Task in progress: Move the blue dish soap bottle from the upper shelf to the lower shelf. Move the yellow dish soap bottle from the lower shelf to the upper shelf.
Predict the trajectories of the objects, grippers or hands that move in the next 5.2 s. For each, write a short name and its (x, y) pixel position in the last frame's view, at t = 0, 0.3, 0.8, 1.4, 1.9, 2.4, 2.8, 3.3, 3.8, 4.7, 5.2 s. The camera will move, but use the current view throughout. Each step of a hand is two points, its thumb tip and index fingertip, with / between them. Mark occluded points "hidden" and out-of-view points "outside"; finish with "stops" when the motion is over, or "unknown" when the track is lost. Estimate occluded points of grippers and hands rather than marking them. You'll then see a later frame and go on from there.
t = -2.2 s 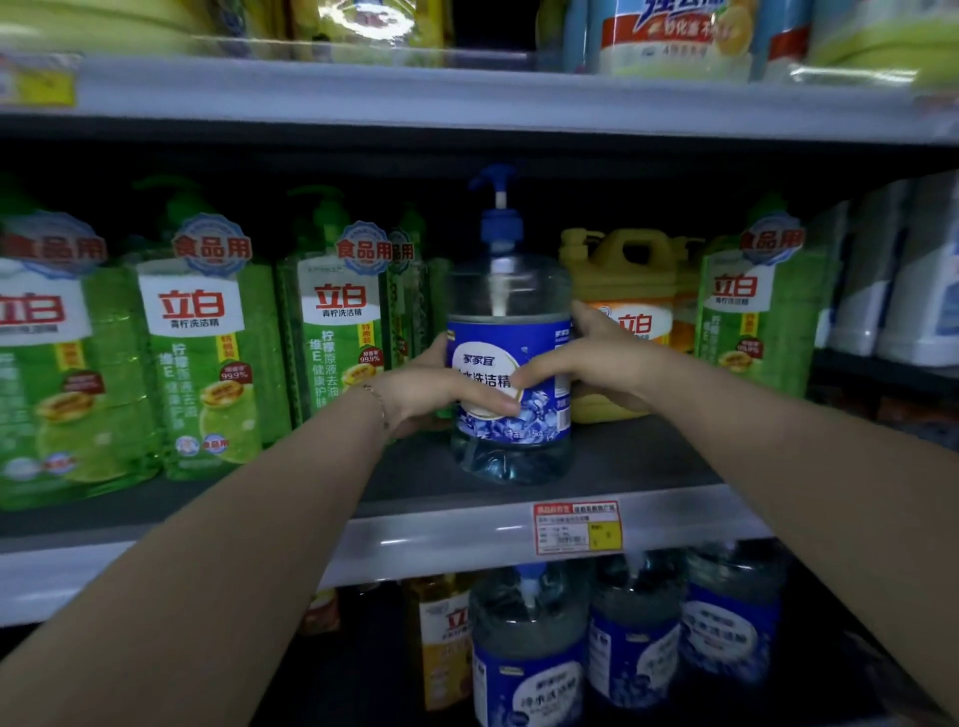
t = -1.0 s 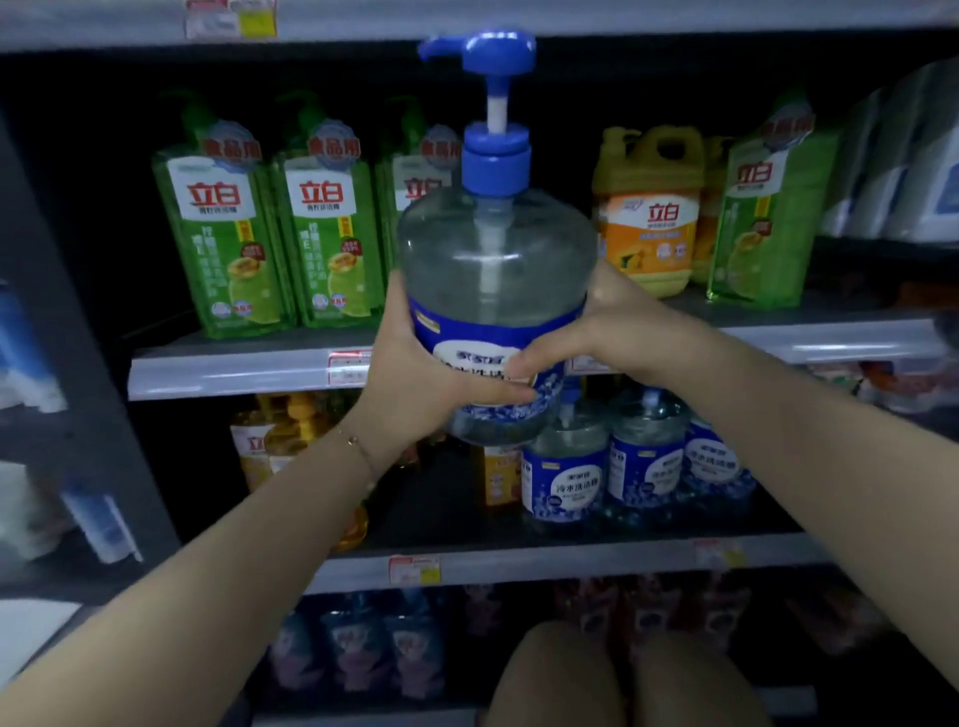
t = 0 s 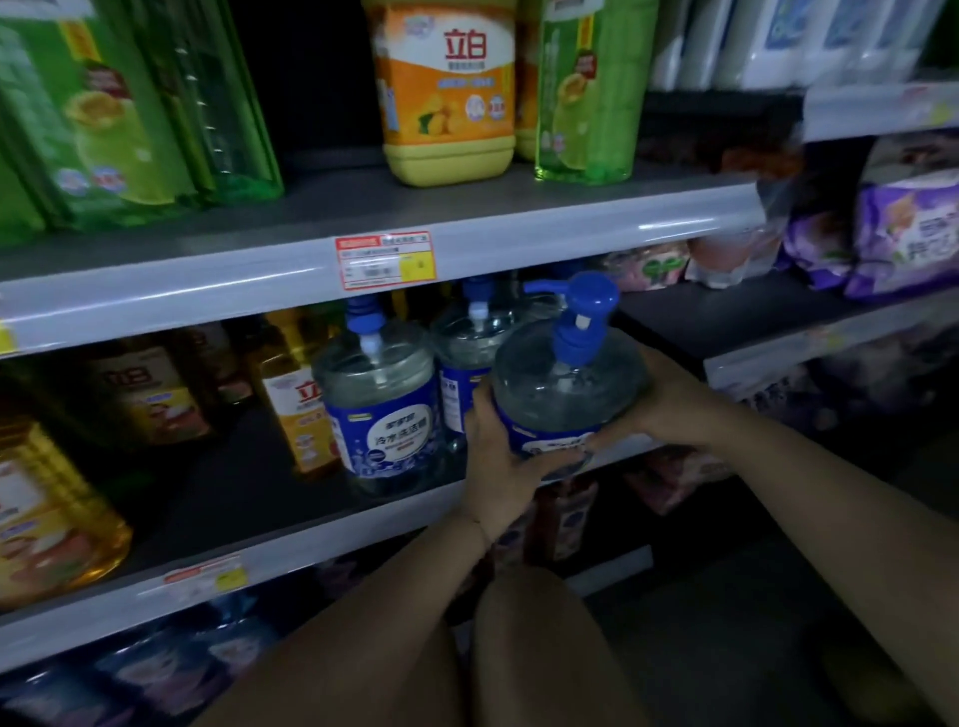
clear pump bottle with blue label: (566, 390) (605, 382) (601, 370) (632, 360) (589, 354) (577, 347) (582, 340) (578, 361) stops
yellow dish soap pump bottle: (304, 408) (304, 408) (304, 408) (304, 408) (304, 408) (304, 408) (304, 408) (304, 408) (287, 402) (195, 437) (199, 438)
left hand: (588, 441)/(513, 368) (639, 419)/(563, 349) (632, 401)/(569, 332) (652, 395)/(592, 330) (612, 392)/(551, 334) (588, 369)/(545, 357) (536, 407)/(528, 394) (311, 455)/(281, 438) (307, 439)/(272, 398) (209, 479)/(152, 424) (209, 482)/(144, 427)
right hand: (586, 454)/(568, 345) (631, 421)/(616, 323) (633, 397)/(623, 312) (653, 396)/(660, 303) (616, 388)/(615, 302) (597, 346)/(613, 316) (564, 374)/(571, 358) (314, 473)/(304, 456) (296, 458)/(290, 438) (203, 468)/(233, 405) (194, 477)/(222, 395)

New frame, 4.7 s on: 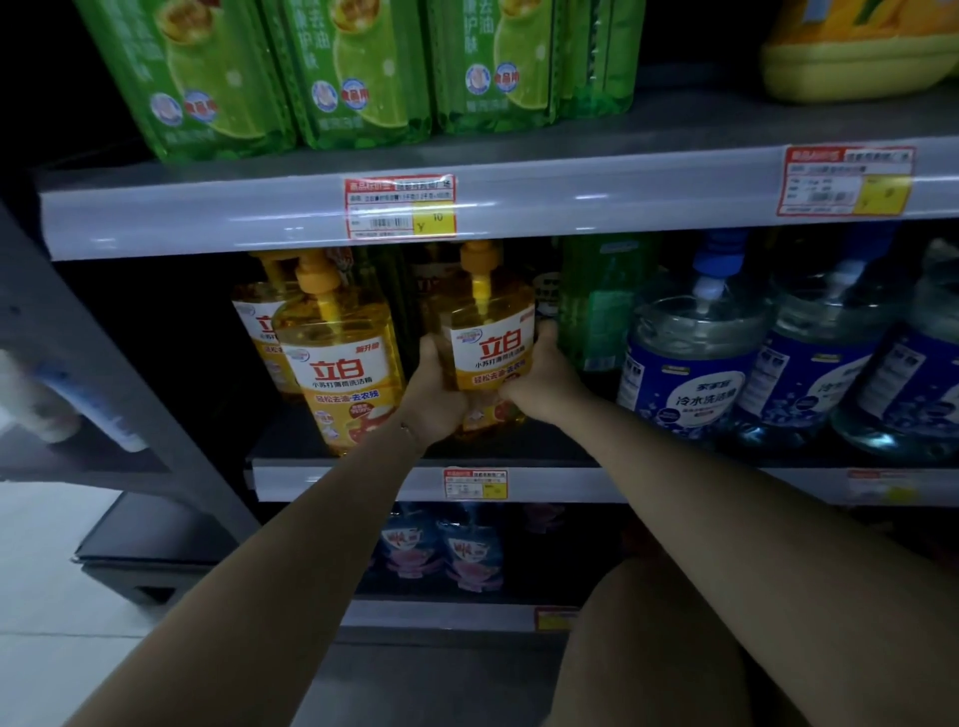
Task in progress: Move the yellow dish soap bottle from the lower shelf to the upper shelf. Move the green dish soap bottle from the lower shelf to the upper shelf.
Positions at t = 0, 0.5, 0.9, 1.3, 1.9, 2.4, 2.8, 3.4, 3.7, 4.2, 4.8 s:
yellow dish soap pump bottle: (487, 352) (490, 354) (485, 346) (484, 348) (485, 366) (505, 377) (593, 310) (808, 279) (643, 362) (517, 376) (511, 344)
left hand: (498, 395)/(453, 331) (495, 397)/(445, 333) (475, 393)/(443, 350) (492, 388)/(427, 334) (506, 408)/(457, 338) (513, 421)/(475, 333) (579, 374)/(529, 253) (805, 354)/(734, 190) (649, 427)/(592, 299) (513, 421)/(479, 346) (516, 362)/(474, 303)
right hand: (492, 383)/(520, 330) (488, 389)/(511, 318) (481, 377)/(513, 318) (488, 382)/(518, 302) (493, 397)/(510, 319) (529, 412)/(534, 310) (639, 358)/(637, 222) (875, 336)/(881, 172) (689, 405)/(697, 273) (546, 392)/(550, 326) (523, 347)/(538, 300)

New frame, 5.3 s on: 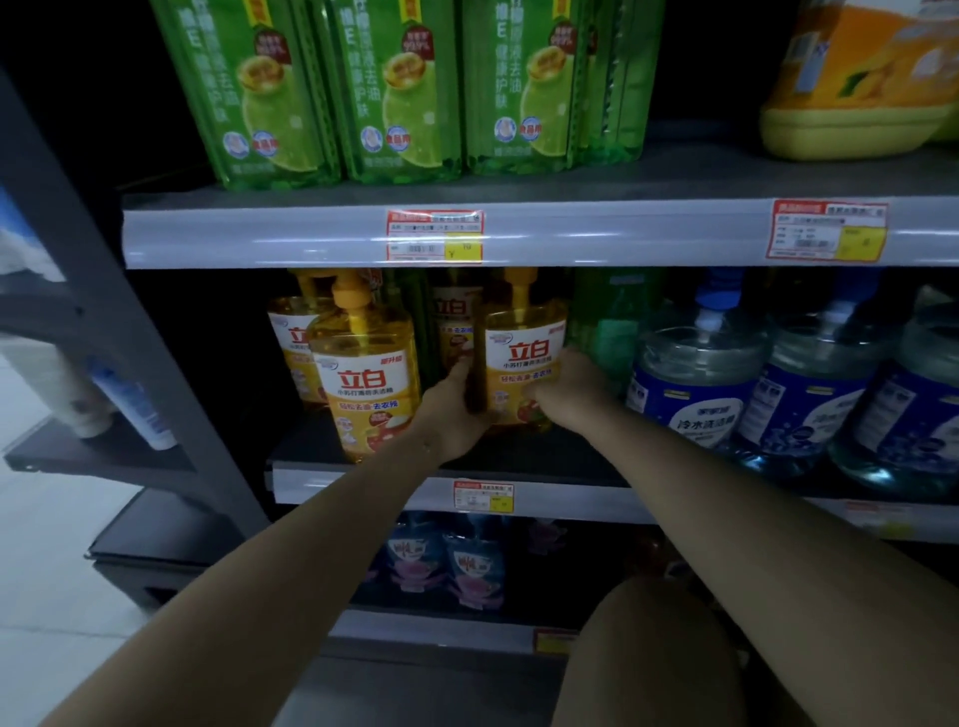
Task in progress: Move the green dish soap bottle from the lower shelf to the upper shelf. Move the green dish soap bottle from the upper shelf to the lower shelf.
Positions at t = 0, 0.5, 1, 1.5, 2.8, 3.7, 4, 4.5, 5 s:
yellow dish soap pump bottle: (364, 382) (362, 381) (288, 376) (288, 374) (300, 393) stops
green dish soap pump bottle: (415, 322) (415, 322) (398, 331) (406, 335) (336, 375) (383, 8) outside outside (534, 23)
left hand: (501, 410)/(476, 352) (399, 436)/(324, 385) (345, 408)/(236, 371) (328, 412)/(300, 405) (368, 452)/(359, 379) (423, 167)/(359, 36) (477, 87)/outside (529, 79)/outside (559, 42)/(457, 11)
right hand: (527, 390)/(530, 372) (373, 423)/(403, 343) (384, 381)/(411, 334) (374, 335)/(409, 326) (363, 426)/(364, 329) (432, 96)/outside outside (544, 25)/outside outside

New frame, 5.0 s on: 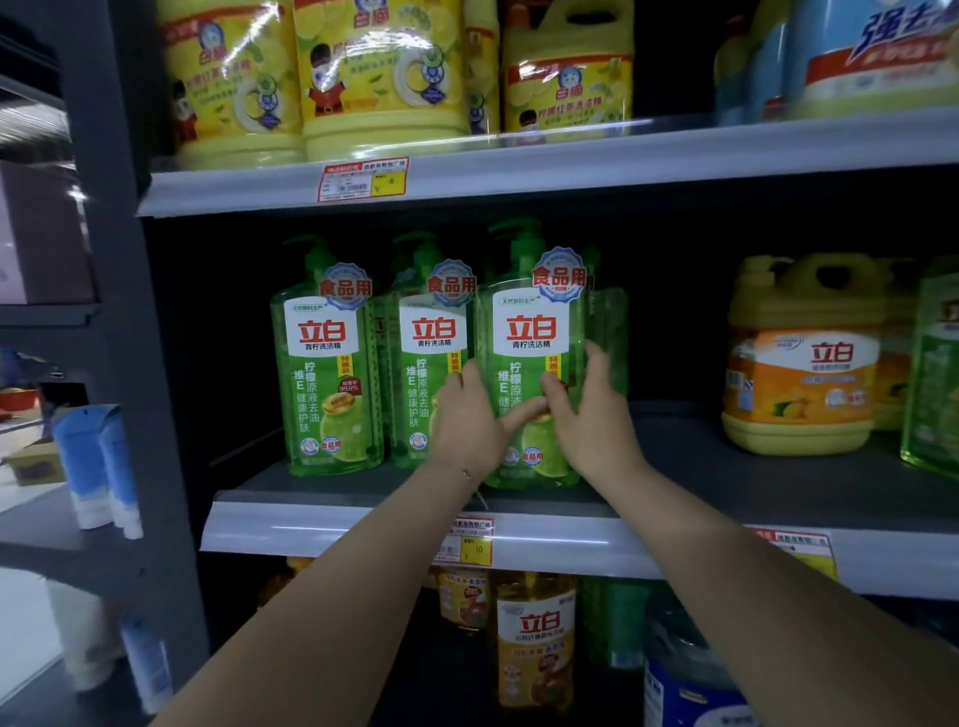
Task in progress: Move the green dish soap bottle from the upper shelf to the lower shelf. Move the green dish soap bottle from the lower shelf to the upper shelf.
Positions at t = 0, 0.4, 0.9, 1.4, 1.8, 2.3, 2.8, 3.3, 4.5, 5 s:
green dish soap pump bottle: (933, 367) (933, 367) (933, 367) (933, 367) (933, 367) outside (942, 373) (612, 369) (404, 378) (382, 376)
left hand: (548, 397)/(479, 364) (500, 412)/(480, 347) (456, 421)/(468, 363) (641, 450)/(628, 426) (916, 466)/(891, 427) (922, 464)/(900, 428) (830, 455)/(784, 389) (636, 458)/(613, 386) (393, 428)/(385, 367) (383, 423)/(370, 377)
right hand: (544, 374)/(575, 336) (519, 397)/(589, 338) (523, 400)/(585, 340) (689, 407)/(687, 385) outside (938, 389)/outside (935, 430)/outside (648, 447)/(694, 362) (396, 412)/(444, 337) (385, 400)/(420, 351)

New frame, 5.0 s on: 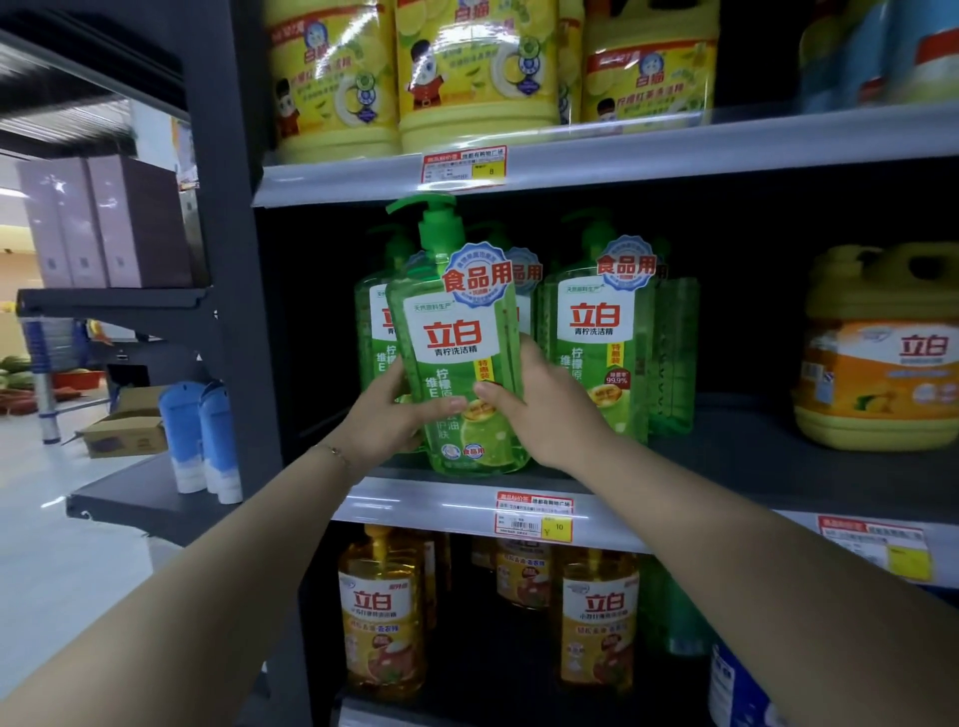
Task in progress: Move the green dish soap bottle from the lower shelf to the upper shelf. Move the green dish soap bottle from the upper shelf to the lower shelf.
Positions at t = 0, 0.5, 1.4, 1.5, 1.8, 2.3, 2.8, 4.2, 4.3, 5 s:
green dish soap pump bottle: (462, 360) (427, 361) (502, 360) (505, 364) (507, 361) stops
green dish soap pump bottle: (674, 354) (674, 354) (674, 354) (674, 354) (674, 354) (677, 351) (674, 351) (668, 377) (642, 370) (349, 345)
left hand: (473, 402)/(454, 360) (441, 396)/(425, 362) (526, 397)/(471, 350) (513, 395)/(453, 340) (516, 396)/(493, 360) (662, 445)/(663, 346) (652, 448)/(651, 339) (669, 462)/(651, 394) (658, 460)/(628, 385) (357, 431)/(312, 336)
right hand: (473, 381)/(501, 336) (439, 367)/(463, 324) (527, 380)/(585, 420) (534, 391)/(589, 416) (577, 398)/(597, 420) (659, 372)/(696, 330) (634, 356)/(683, 334) (690, 456)/(721, 329) (661, 457)/(701, 318) (356, 436)/(382, 295)

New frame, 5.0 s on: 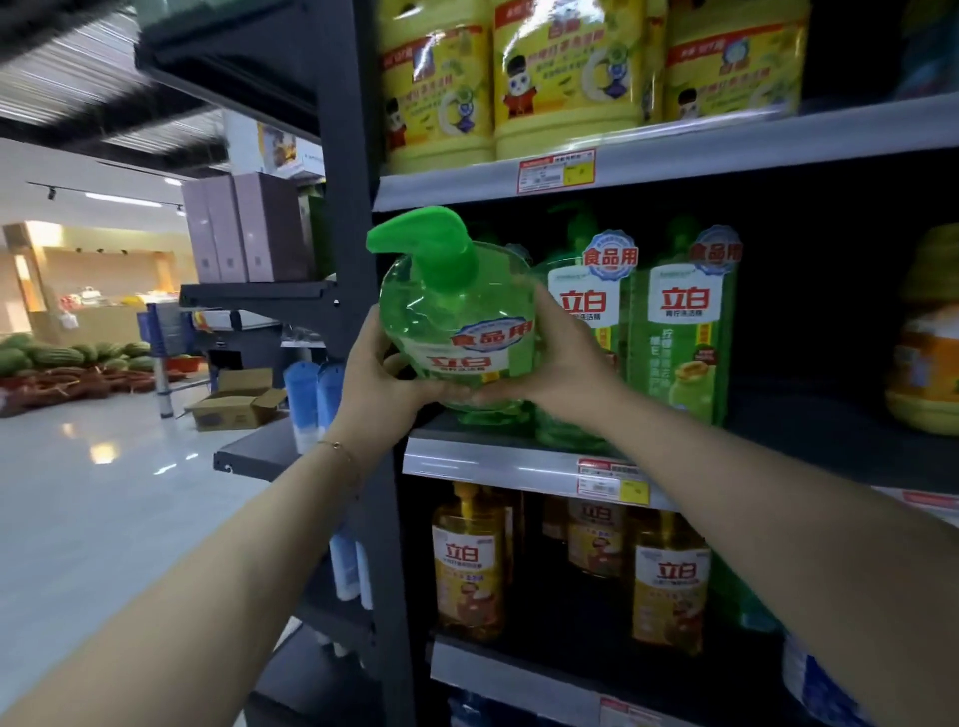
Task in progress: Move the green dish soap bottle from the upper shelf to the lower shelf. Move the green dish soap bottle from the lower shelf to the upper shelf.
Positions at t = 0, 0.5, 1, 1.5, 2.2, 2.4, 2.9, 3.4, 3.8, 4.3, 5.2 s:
green dish soap pump bottle: (462, 327) (473, 340) (453, 344) (443, 344) (443, 346) (455, 346) (478, 340) (494, 343) (492, 343) (480, 339) (476, 340)
left hand: (466, 399)/(431, 319) (470, 383)/(442, 316) (450, 373)/(432, 331) (446, 364)/(419, 334) (448, 362)/(414, 335) (462, 365)/(427, 331) (479, 368)/(446, 310) (493, 368)/(466, 291) (493, 370)/(480, 284) (477, 333)/(463, 308) (576, 390)/(572, 350)
right hand: (470, 401)/(488, 285) (472, 391)/(505, 310) (449, 364)/(487, 305) (436, 352)/(479, 292) (440, 344)/(475, 298) (451, 349)/(490, 304) (477, 350)/(519, 317) (496, 354)/(521, 323) (484, 367)/(493, 363) (485, 324)/(498, 331) (594, 377)/(596, 354)

